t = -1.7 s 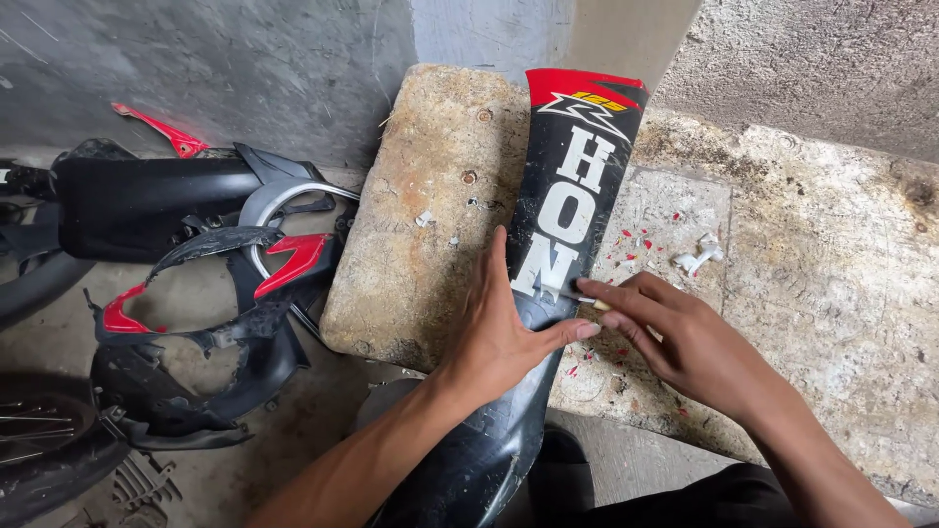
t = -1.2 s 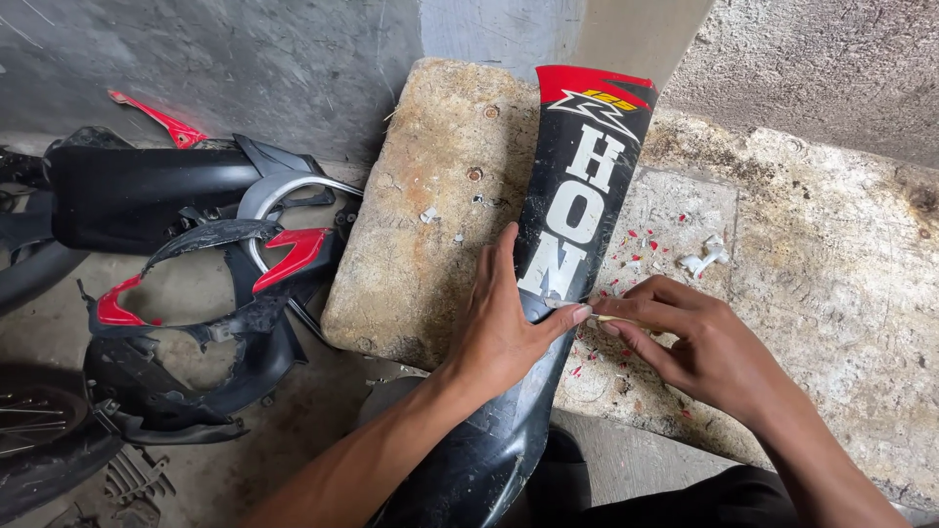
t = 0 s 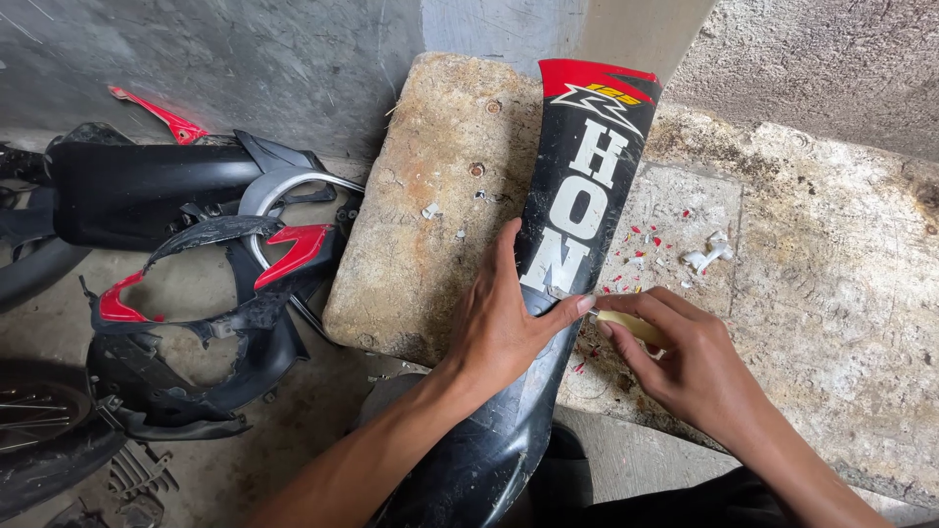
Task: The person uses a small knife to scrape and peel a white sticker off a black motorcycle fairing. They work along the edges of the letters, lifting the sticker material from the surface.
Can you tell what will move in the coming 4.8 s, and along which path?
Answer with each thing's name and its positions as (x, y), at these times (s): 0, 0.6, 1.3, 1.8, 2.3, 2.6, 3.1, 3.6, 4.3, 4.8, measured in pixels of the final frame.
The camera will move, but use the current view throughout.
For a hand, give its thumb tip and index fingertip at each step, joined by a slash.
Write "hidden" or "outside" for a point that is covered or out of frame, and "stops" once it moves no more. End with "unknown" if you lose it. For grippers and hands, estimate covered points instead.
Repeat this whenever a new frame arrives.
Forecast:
small yellow utility knife: (622, 321) (629, 323) (632, 319) (631, 313) (630, 308) (629, 306) (658, 299) (663, 400) stops
left hand: (581, 304)/(515, 222) (592, 324)/(513, 222) (590, 314)/(514, 221) (592, 309)/(521, 226) (589, 304)/(522, 230) (588, 301)/(521, 230) (572, 322)/(533, 224) (571, 342)/(537, 231) stops
right hand: (607, 330)/(599, 311) (614, 344)/(604, 321) (615, 335)/(603, 315) (615, 327)/(606, 306) (614, 320)/(606, 302) (612, 317)/(605, 301) (649, 300)/(648, 300) (573, 316)/(573, 295) (578, 301)/(572, 275) (574, 294)/(575, 276)

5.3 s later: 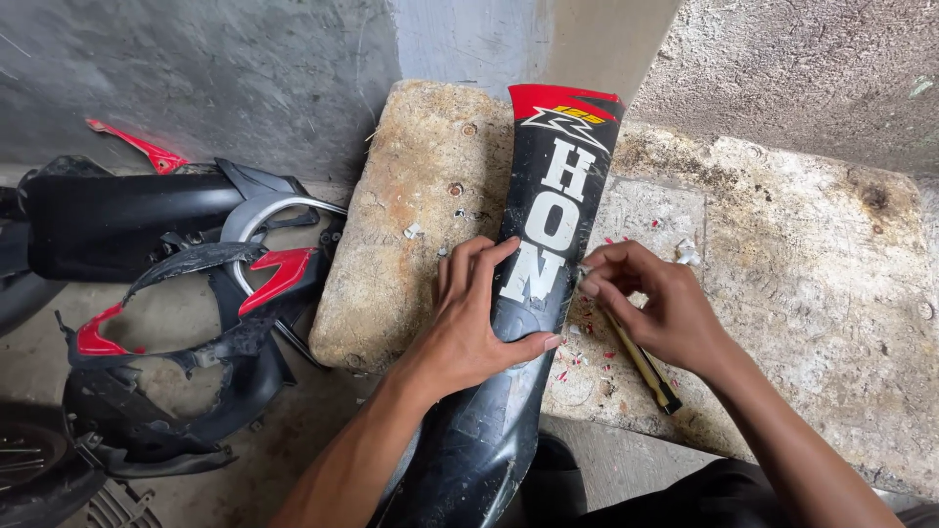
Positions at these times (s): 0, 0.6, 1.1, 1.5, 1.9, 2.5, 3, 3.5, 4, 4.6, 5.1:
left hand: (552, 343)/(510, 239) (547, 345)/(509, 240) (542, 346)/(515, 242) (542, 350)/(513, 245) (543, 354)/(512, 243) (536, 350)/(512, 242) (537, 319)/(534, 300) (544, 280)/(535, 273) (545, 275)/(529, 270) (544, 291)/(537, 288) (549, 280)/(539, 274)
right hand: (588, 289)/(587, 274) (553, 316)/(533, 291) (550, 320)/(547, 297) (537, 311)/(541, 293) (537, 306)/(533, 293) (542, 292)/(541, 288) (562, 322)/(576, 293) (567, 322)/(575, 293) stops

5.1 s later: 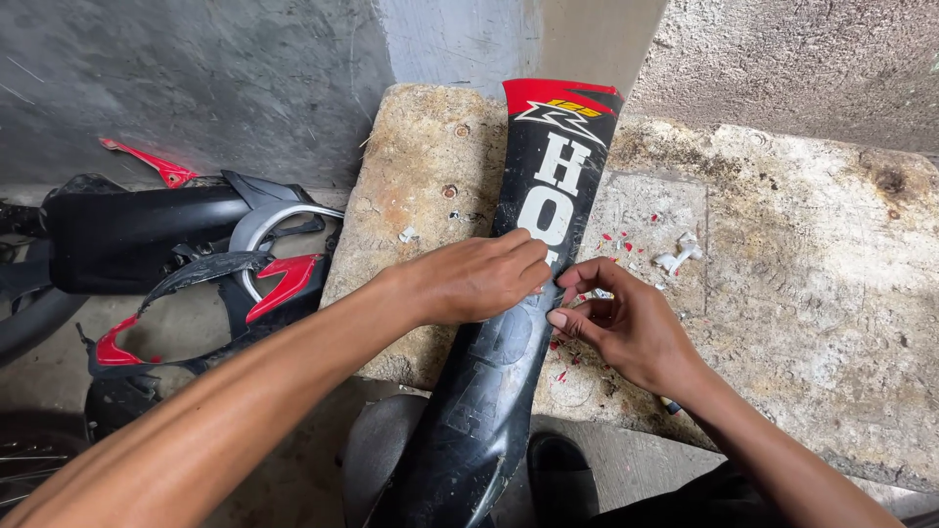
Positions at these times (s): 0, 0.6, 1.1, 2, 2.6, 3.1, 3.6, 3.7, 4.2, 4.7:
left hand: (537, 276)/(528, 270) (529, 270)/(517, 270) (543, 288)/(527, 277) (534, 239)/(519, 242) (523, 269)/(524, 273) (520, 269)/(518, 271) (547, 350)/(524, 255) (555, 356)/(501, 246) (539, 361)/(494, 251) (545, 356)/(494, 252)
right hand: (557, 317)/(562, 283) (557, 314)/(562, 280) (556, 320)/(562, 282) (550, 325)/(556, 283) (553, 320)/(557, 277) (551, 315)/(560, 274) (540, 292)/(540, 289) (531, 289)/(535, 289) (531, 268)/(534, 271) (537, 283)/(554, 268)

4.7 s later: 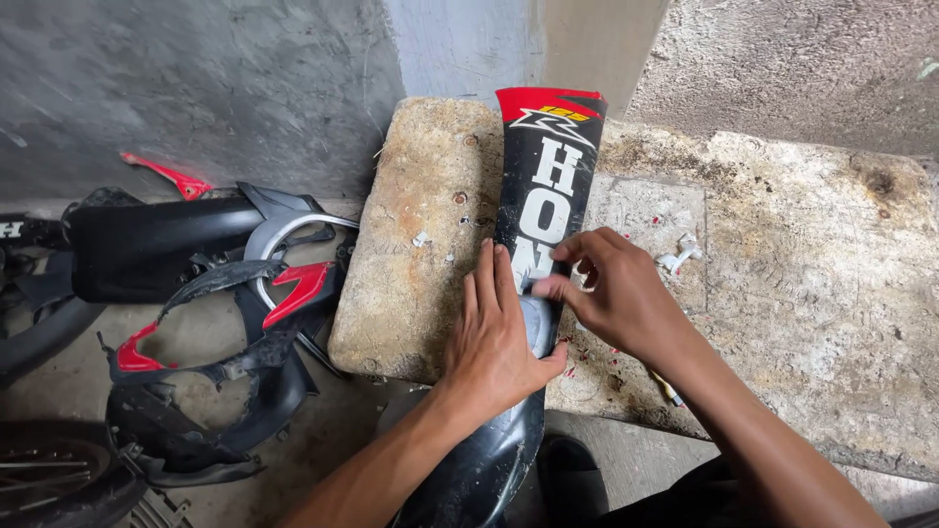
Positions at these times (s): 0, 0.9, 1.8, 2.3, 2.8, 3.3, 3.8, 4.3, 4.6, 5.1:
white letter sticker piece: (538, 264) (526, 259) (522, 263) (520, 260) (524, 255) (529, 250) (545, 253) (544, 251) (552, 249) (555, 250)
right hand: (544, 279)/(560, 266) (536, 258)/(539, 271) (524, 268)/(533, 271) (527, 255)/(532, 261) (531, 244)/(537, 252) (534, 237)/(543, 246) (561, 223)/(546, 232) (534, 251)/(545, 252) (540, 245)/(551, 247) (545, 238)/(554, 242)

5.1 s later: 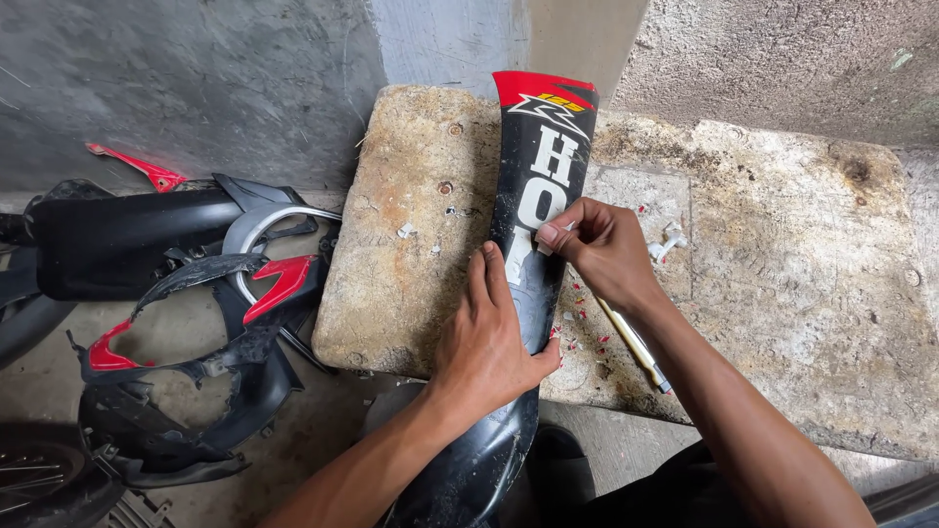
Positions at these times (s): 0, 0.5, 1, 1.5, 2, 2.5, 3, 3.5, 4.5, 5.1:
small yellow utility knife: (629, 339) (629, 339) (629, 339) (629, 339) (629, 339) (629, 339) (629, 339) (657, 322) (600, 253) (601, 257)
white letter sticker piece: (546, 241) (552, 239) (558, 234) (559, 230) (560, 233) (568, 226) (661, 221) hidden hidden hidden
left hand: (548, 348)/(490, 251) (546, 348)/(491, 249) (547, 348)/(491, 249) (545, 345)/(488, 246) (548, 341)/(488, 248) (548, 343)/(488, 248) (551, 344)/(484, 248) (574, 325)/(484, 242) (561, 251)/(485, 211) (561, 246)/(490, 216)
right hand: (535, 229)/(544, 233) (551, 215)/(557, 223) (564, 203)/(568, 216) (573, 198)/(571, 213) (541, 252)/(558, 244) (548, 228)/(566, 232) (627, 219)/(634, 218) (613, 304)/(624, 284) (588, 271)/(581, 262) (587, 266)/(579, 263)

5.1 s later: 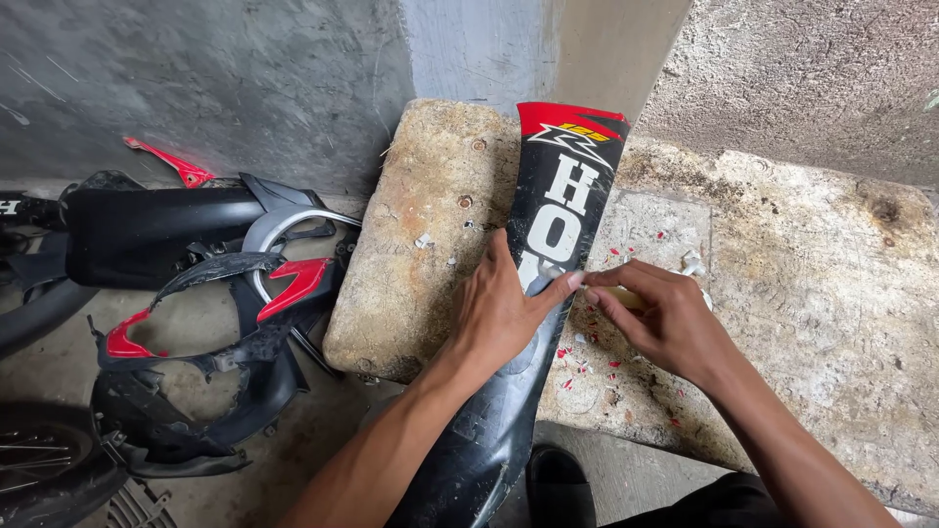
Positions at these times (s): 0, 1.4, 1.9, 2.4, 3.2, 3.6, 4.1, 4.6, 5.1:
black motorcycle fairing with red tip and white letters: (533, 334) (533, 337) (530, 336) (538, 315) (543, 322) stops
small yellow utility knife: (616, 296) (615, 313) (611, 313) (584, 269) (565, 278) (568, 277) (588, 272) (566, 287) (576, 280)
left hand: (574, 273)/(505, 237) (578, 273)/(509, 241) (583, 272)/(510, 238) (585, 306)/(512, 240) (571, 325)/(513, 240) stops
right hand: (598, 294)/(591, 290) (589, 303)/(584, 294) (588, 305)/(580, 293) (567, 287)/(571, 264) (577, 296)/(575, 277) (575, 296)/(574, 273) (579, 284)/(578, 278) (573, 301)/(574, 277) (570, 286)/(575, 274)

